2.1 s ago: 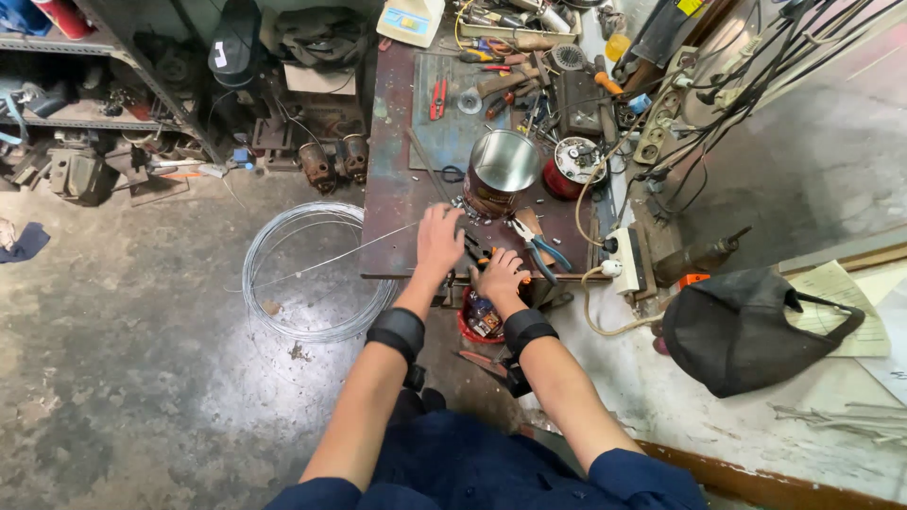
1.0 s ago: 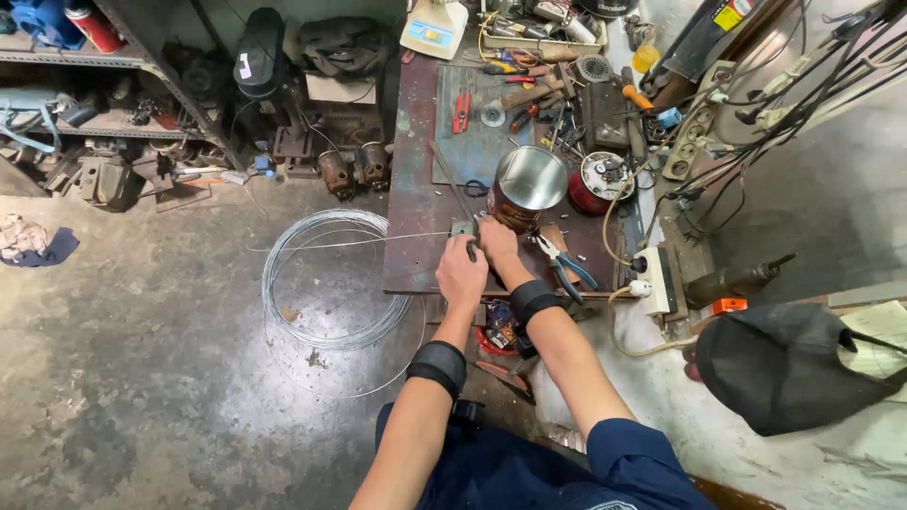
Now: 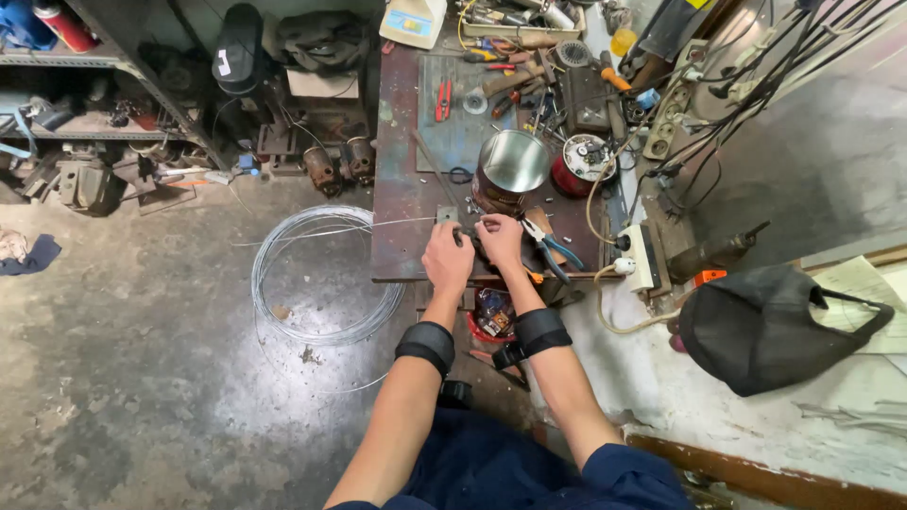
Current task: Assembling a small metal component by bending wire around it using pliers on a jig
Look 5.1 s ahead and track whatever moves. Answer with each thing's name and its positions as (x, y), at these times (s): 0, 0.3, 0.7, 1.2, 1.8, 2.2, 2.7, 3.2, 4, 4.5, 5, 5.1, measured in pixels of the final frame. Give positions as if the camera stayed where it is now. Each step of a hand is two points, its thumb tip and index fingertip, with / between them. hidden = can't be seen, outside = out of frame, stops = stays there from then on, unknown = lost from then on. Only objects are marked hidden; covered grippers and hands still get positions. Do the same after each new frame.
blue-handled combination pliers: (547, 245) (547, 245) (547, 245) (547, 245) (544, 241) (532, 242) (509, 232) (500, 232) (503, 236) stops
orange and black pliers: (486, 256) (490, 264) (491, 265) (489, 266) (502, 267) (501, 268) (504, 273) (502, 273) (495, 264) stops
small silver metal component: (480, 224) (489, 236) (491, 239) (482, 237) (479, 237) (476, 237) stops
left hand: (461, 235)/(457, 227) (471, 239)/(465, 230) (485, 248)/(482, 231) (481, 242)/(477, 230) (482, 239)/(473, 229) (484, 238)/(468, 232) (480, 236)/(465, 232) (473, 235)/(463, 229) stops
right hand: (477, 224)/(483, 218) (487, 239)/(493, 223) (494, 243)/(496, 228) (487, 249)/(494, 222) (545, 258)/(553, 234) (534, 254)/(543, 234) (516, 253)/(509, 221) (509, 250)/(505, 225) (509, 254)/(508, 228) (502, 257)/(507, 234) stops

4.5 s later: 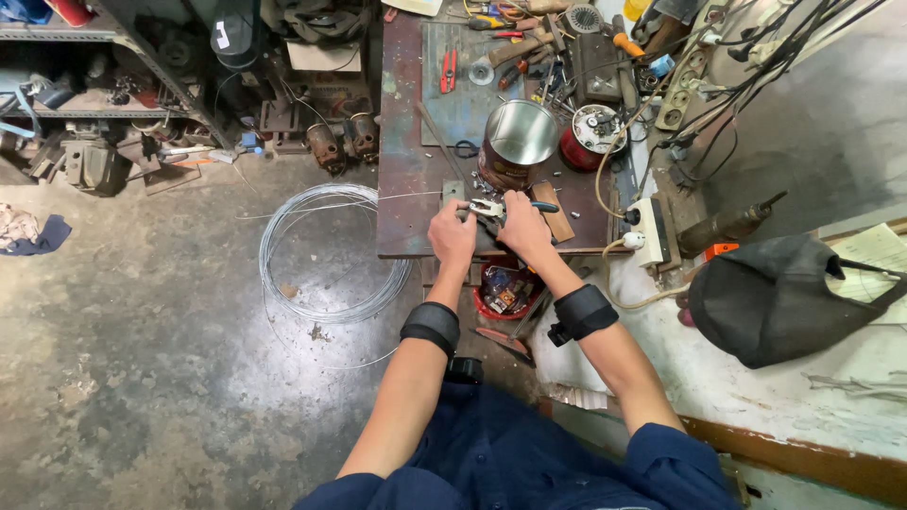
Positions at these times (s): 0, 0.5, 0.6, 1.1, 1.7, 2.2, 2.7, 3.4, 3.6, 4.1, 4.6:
blue-handled combination pliers: (503, 210) (502, 208) (504, 207) (504, 211) (507, 211) (508, 214) (509, 218) (549, 219) (546, 221) (555, 224) (555, 224)
right hand: (503, 226)/(509, 202) (503, 225)/(505, 199) (501, 223)/(506, 196) (501, 226)/(506, 198) (497, 226)/(511, 200) (502, 230)/(510, 206) (501, 229)/(511, 208) (537, 234)/(560, 212) (532, 231)/(558, 209) (477, 251)/(494, 218) (476, 250)/(492, 220)

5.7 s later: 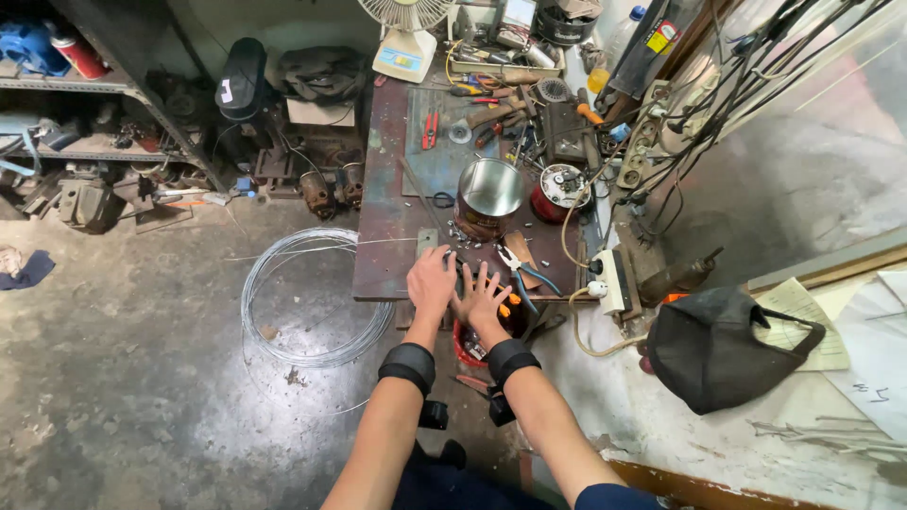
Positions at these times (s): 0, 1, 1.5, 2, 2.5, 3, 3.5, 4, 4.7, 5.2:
orange and black pliers: (480, 289) (464, 275) (458, 276) (475, 284) stops
left hand: (453, 253)/(447, 246) (451, 263)/(443, 241) (449, 260)/(444, 235) (456, 262)/(443, 239) (455, 259)/(445, 244) (452, 256)/(446, 244) (456, 261)/(434, 230) (432, 234)/(431, 231) (425, 244)/(421, 236) (408, 277)/(409, 272)
right hand: (449, 292)/(466, 263) (469, 258)/(465, 256) (449, 255)/(456, 256) (483, 213)/(493, 202) (475, 263)/(485, 252) (456, 296)/(482, 264) stops

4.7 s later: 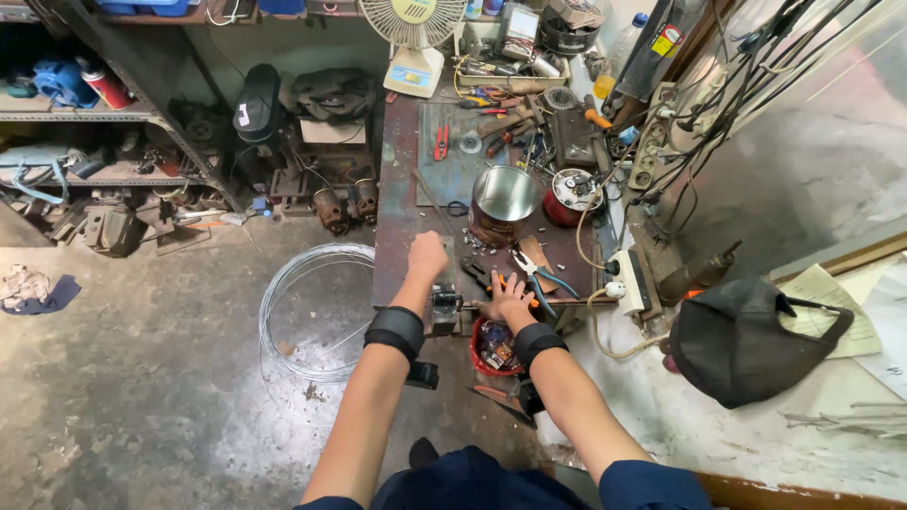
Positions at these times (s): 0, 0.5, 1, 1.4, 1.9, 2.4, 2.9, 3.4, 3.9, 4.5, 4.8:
orange and black pliers: (496, 285) (492, 284) (483, 288) (481, 291) (470, 299) stops
coil of silver wire: (329, 312) (331, 309) (322, 316) (321, 321) (313, 322) (307, 319) stops
metal jig crank handle: (476, 307) (476, 307) (476, 307) (476, 307) (459, 303) (458, 298) (454, 296) (449, 295) (448, 294) (448, 299) (448, 303)
left hand: (440, 254)/(436, 246) (425, 287)/(426, 282) (423, 302)/(423, 295) (424, 306)/(424, 298) (423, 301)/(424, 295) (424, 305)/(425, 296) (422, 308)/(421, 296) stops
right hand: (471, 304)/(496, 270) (473, 302)/(494, 267) (468, 304)/(489, 270) (471, 308)/(487, 271) (456, 346)/(456, 294) (459, 323)/(455, 283) (451, 323)/(455, 275) (446, 321)/(452, 270) (441, 322)/(447, 270) (449, 335)/(450, 278) (452, 340)/(449, 286)

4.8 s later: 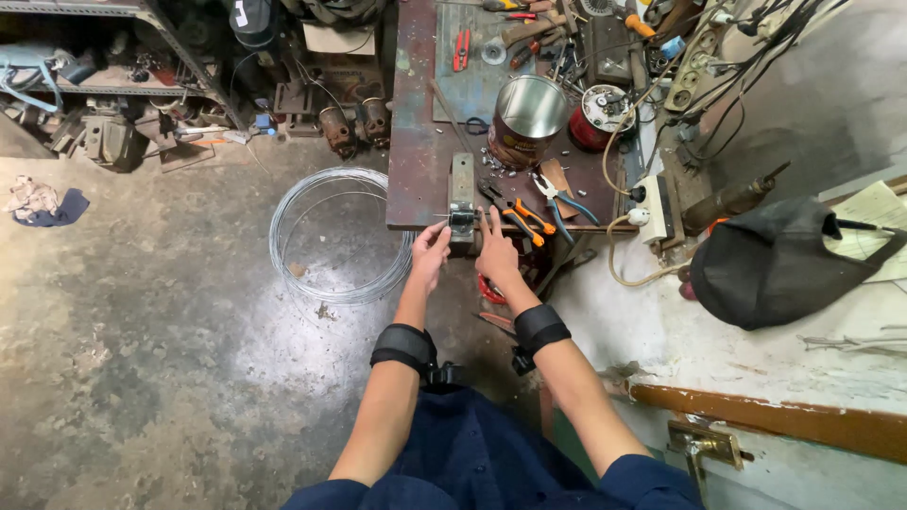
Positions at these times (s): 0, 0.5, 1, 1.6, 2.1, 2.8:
metal jig crank handle: (482, 224) (485, 242) (490, 238) (484, 221) (483, 243) (482, 227)
right hand: (484, 262)/(484, 206) (486, 281)/(486, 247) (498, 245)/(495, 238) (495, 181)/(494, 179) (486, 245)/(488, 245) (486, 196)/(487, 195)

